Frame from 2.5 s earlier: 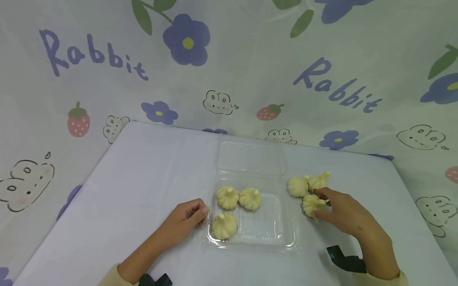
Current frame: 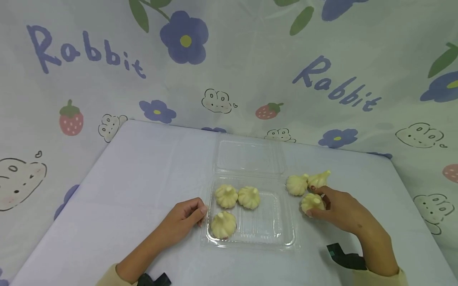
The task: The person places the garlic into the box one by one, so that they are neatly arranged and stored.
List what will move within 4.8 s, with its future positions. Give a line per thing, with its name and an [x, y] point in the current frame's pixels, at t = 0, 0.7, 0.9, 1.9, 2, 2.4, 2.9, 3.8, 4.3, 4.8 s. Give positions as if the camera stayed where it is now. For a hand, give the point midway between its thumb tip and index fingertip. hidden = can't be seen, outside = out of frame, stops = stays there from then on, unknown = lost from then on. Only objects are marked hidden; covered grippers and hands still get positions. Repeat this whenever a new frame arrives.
pale garlic bulb: [312, 205] [315, 202] [315, 201] [305, 201] [301, 202] [287, 211] [268, 219] [255, 227] [252, 227] [251, 225]
right hand: [306, 203] [310, 205] [309, 204] [300, 203] [296, 206] [281, 215] [264, 222] [249, 230] stops

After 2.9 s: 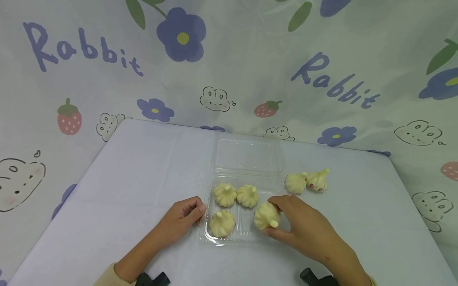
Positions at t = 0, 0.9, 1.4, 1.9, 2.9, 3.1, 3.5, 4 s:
pale garlic bulb: [267, 217] [253, 225] [251, 225] [249, 223] stops
right hand: [263, 220] [248, 228] [247, 229] [246, 226] [247, 227] [251, 224] [257, 218] [265, 212]

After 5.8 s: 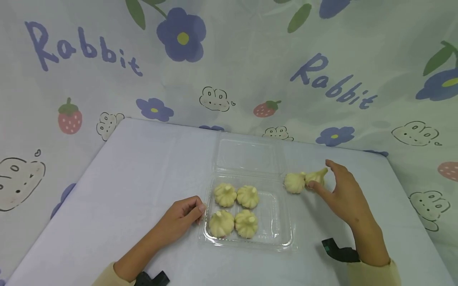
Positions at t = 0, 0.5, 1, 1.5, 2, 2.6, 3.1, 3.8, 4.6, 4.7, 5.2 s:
pale garlic bulb: [315, 180] [315, 180] [313, 181] [314, 183] [314, 183] [315, 183] [317, 180] [310, 179] [281, 194] [278, 195] [269, 202]
right hand: [317, 174] [319, 174] [315, 175] [317, 175] [319, 174] [320, 174] [322, 171] [315, 171] [280, 189] [276, 192] [267, 199]

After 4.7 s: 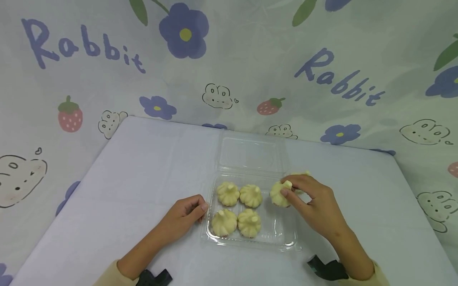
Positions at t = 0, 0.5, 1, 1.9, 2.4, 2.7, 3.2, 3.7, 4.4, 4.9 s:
pale garlic bulb: [281, 194] [272, 200] [271, 202] [272, 201] stops
right hand: [280, 190] [270, 198] [267, 201] [268, 199] [268, 198] [268, 198] [272, 194] [286, 188] [301, 178] [304, 175]

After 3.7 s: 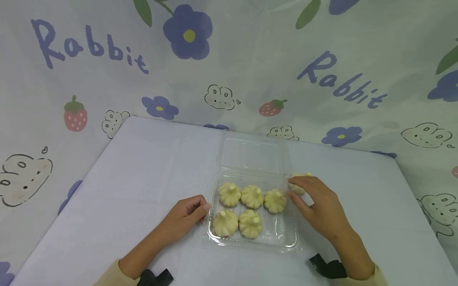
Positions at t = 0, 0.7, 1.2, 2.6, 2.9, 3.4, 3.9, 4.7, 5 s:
right hand: [288, 190] [303, 180] [305, 177] [300, 177] [300, 177] [300, 176] [301, 176] [305, 176] [307, 177]

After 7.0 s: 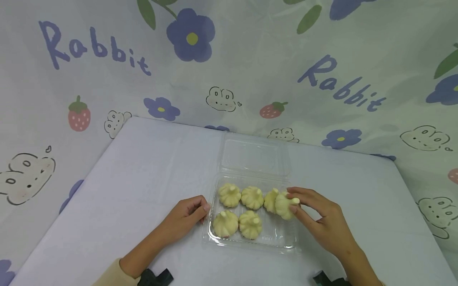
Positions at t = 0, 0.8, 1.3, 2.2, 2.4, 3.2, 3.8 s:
pale garlic bulb: [286, 206] [276, 220] [273, 227] stops
right hand: [287, 205] [273, 220] [265, 226] stops

